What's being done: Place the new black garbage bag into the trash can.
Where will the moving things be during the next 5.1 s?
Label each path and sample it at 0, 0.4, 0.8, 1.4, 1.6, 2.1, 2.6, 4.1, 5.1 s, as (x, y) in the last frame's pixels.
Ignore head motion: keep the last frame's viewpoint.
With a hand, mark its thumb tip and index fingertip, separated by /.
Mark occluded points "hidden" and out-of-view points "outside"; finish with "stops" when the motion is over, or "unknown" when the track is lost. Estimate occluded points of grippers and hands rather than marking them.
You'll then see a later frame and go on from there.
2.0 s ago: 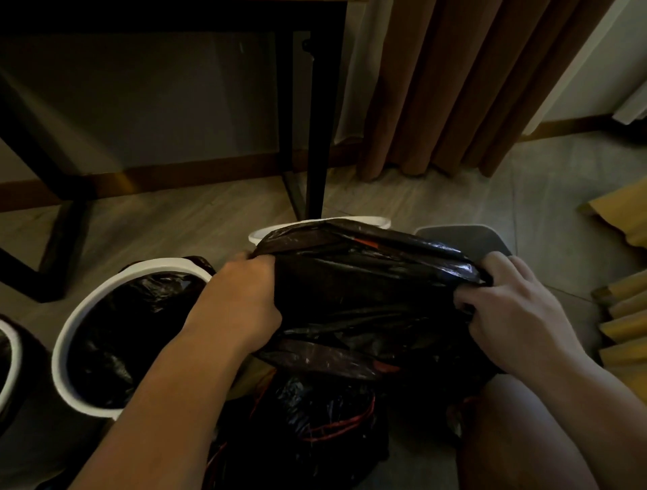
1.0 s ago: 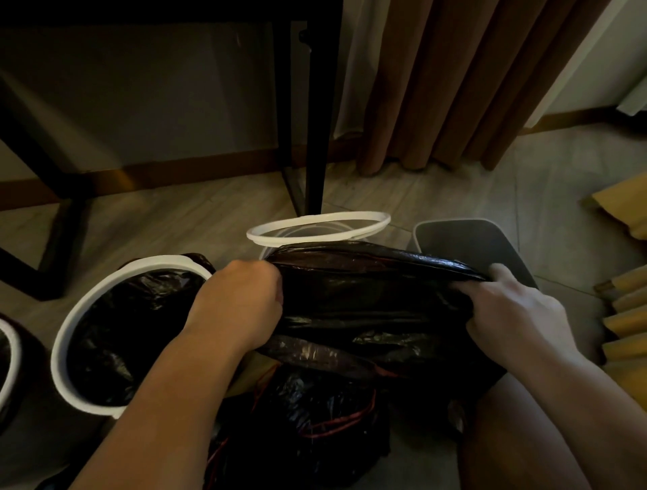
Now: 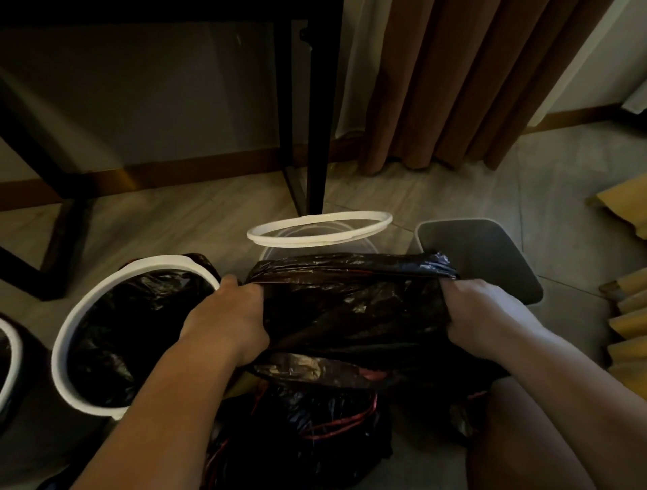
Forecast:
black garbage bag with red drawstring: (354, 318) (331, 303) (322, 288) (327, 281) (322, 285) (327, 286) (319, 281) (325, 271) (324, 280)
left hand: (256, 327)/(260, 305) (273, 306)/(278, 275) (282, 303)/(288, 258) (312, 288)/(312, 281) (301, 295)/(301, 290) (316, 291)/(318, 282) (300, 286)/(305, 274) (288, 301)/(269, 248) (280, 334)/(260, 282)
right hand: (446, 323)/(438, 302) (392, 292)/(369, 270) (354, 277)/(344, 263) (344, 286)/(341, 277) (332, 284)/(333, 279) (331, 277)/(325, 274) (339, 303)/(337, 296) (387, 263)/(389, 246) (384, 315)/(385, 302)

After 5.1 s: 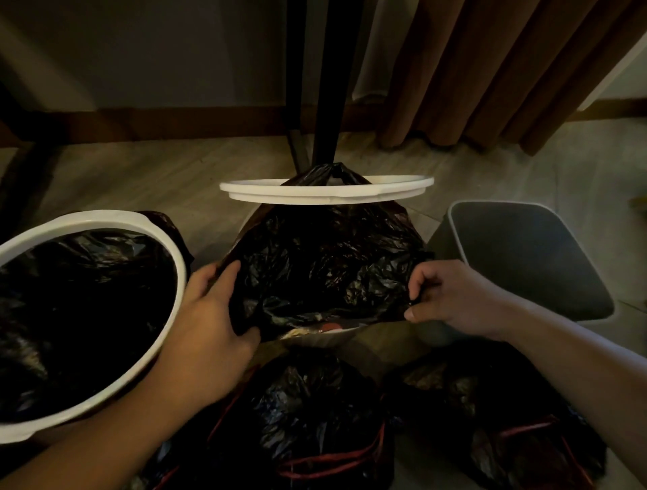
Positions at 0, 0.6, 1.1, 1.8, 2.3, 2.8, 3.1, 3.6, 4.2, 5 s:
black garbage bag with red drawstring: (326, 263) (324, 261) (330, 266) (328, 256) (323, 268) (325, 277) (330, 281) stops
white trash can rim ring: (327, 189) (327, 189) (327, 189) (327, 189) (316, 135) (309, 111) (331, 167) (337, 207) stops
left hand: (258, 330)/(237, 257) (256, 303)/(229, 247) (270, 235)/(262, 210) (279, 206)/(283, 197) (265, 201)/(279, 195) (264, 209)/(277, 213) (261, 215)/(277, 218) (268, 212)/(285, 222) (269, 218)/(271, 220) (245, 265)/(245, 276)
right hand: (402, 317)/(407, 299) (424, 272)/(416, 267) (396, 231)/(387, 221) (376, 205)/(374, 195) (349, 207)/(358, 196) (358, 203)/(352, 202) (350, 213)/(342, 211) (361, 204)/(354, 211) (389, 233)/(382, 235) (405, 272)/(387, 267)

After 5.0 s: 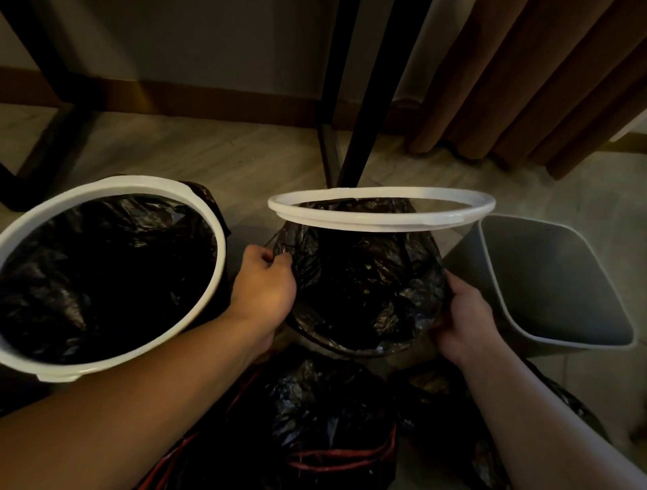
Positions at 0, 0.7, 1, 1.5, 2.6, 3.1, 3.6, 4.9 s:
black garbage bag with red drawstring: (359, 278) (350, 255) (350, 256) (351, 257) (351, 257) (351, 257) (361, 231) (367, 244)
white trash can rim ring: (381, 209) (381, 209) (381, 209) (363, 183) (354, 252) stops
left hand: (281, 248)/(279, 258) (269, 252)/(273, 251) (280, 289)/(278, 277) (254, 227)/(287, 234) (324, 241)/(283, 194) (304, 226)/(283, 195) (311, 261)/(283, 201) (329, 265)/(288, 200)
right hand: (432, 275)/(413, 269) (425, 289)/(415, 280) (416, 297)/(414, 286) (447, 179)/(424, 163) (390, 259)/(426, 225) (323, 228)/(323, 221) (314, 260)/(308, 256) (358, 306)/(359, 309)

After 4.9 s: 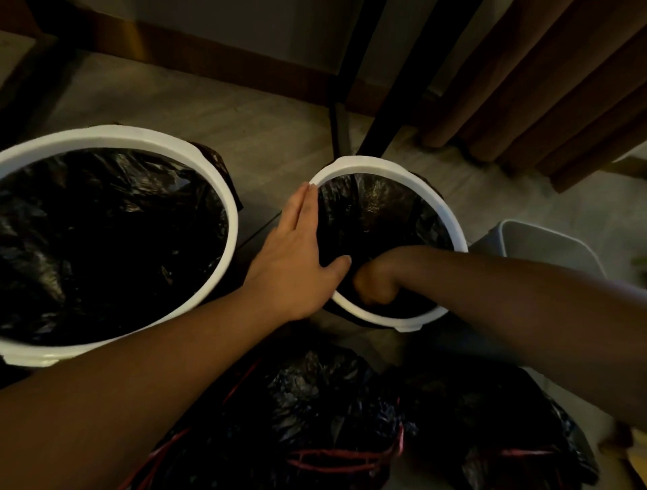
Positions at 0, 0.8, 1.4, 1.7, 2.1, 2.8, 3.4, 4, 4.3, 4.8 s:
black garbage bag with red drawstring: (382, 237) (366, 238) stops
black garbage bag with red drawstring: hidden hidden outside outside hidden outside (602, 199) outside outside outside
left hand: (350, 257)/(312, 180) (348, 255)/(325, 183) unknown
right hand: (367, 302)/(366, 305) (360, 275)/(356, 288) outside outside outside unknown

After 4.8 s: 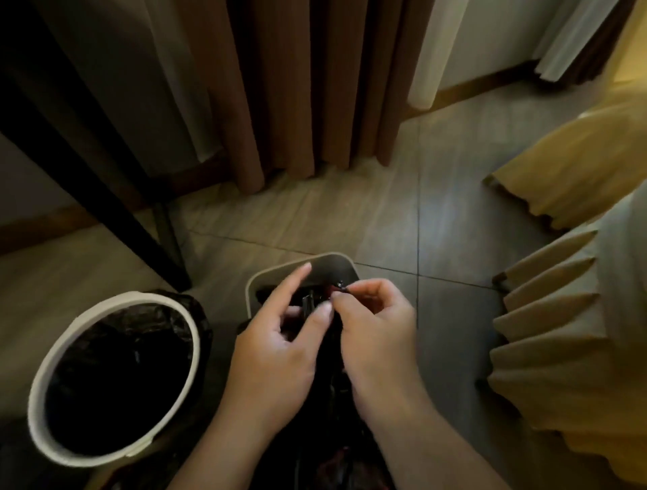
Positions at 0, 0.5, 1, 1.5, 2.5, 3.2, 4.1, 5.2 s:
black garbage bag with red drawstring: (323, 354) (364, 326) (351, 385) (344, 387) (325, 325) (326, 329) (338, 329) (328, 331)
left hand: (332, 304)/(315, 260) (305, 297)/(339, 260) (300, 316)/(341, 332) (279, 341)/(305, 368) (215, 318)/(218, 298) (227, 321)/(232, 313) (239, 325)/(246, 314) (232, 330)/(237, 307)
right hand: (334, 296)/(340, 290) (418, 292)/(396, 270) (419, 328)/(415, 305) (391, 306)/(379, 300) (416, 280)/(410, 255) (408, 286)/(394, 274) (420, 287)/(412, 274) (409, 287)/(396, 272)

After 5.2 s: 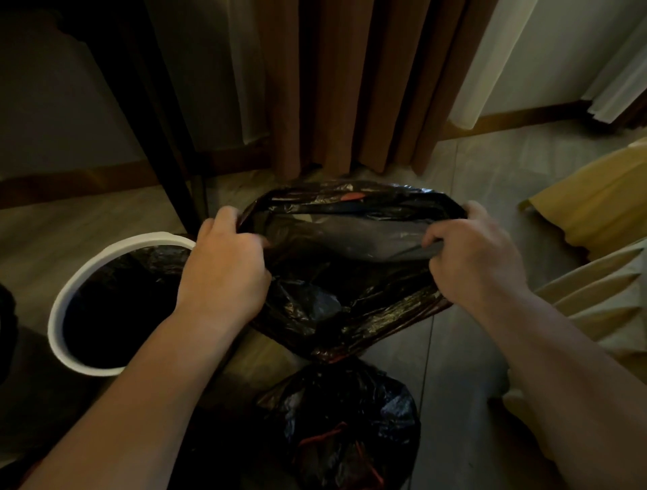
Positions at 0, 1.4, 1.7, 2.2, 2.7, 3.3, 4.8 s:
black garbage bag with red drawstring: (349, 271) (340, 268) (347, 277) (353, 274) (374, 249) (352, 263) (325, 311)
left hand: (254, 260)/(263, 241) (261, 260)/(257, 239) (247, 261)/(255, 254) (275, 278)/(274, 233) (303, 233)/(309, 223) (289, 298)/(287, 242) (313, 311)/(308, 311)
right hand: (435, 250)/(424, 234) (423, 250)/(428, 249) (439, 260)/(436, 258) (430, 278)/(433, 227) (452, 237)/(437, 219) (430, 247)/(423, 230) (336, 311)/(335, 308)

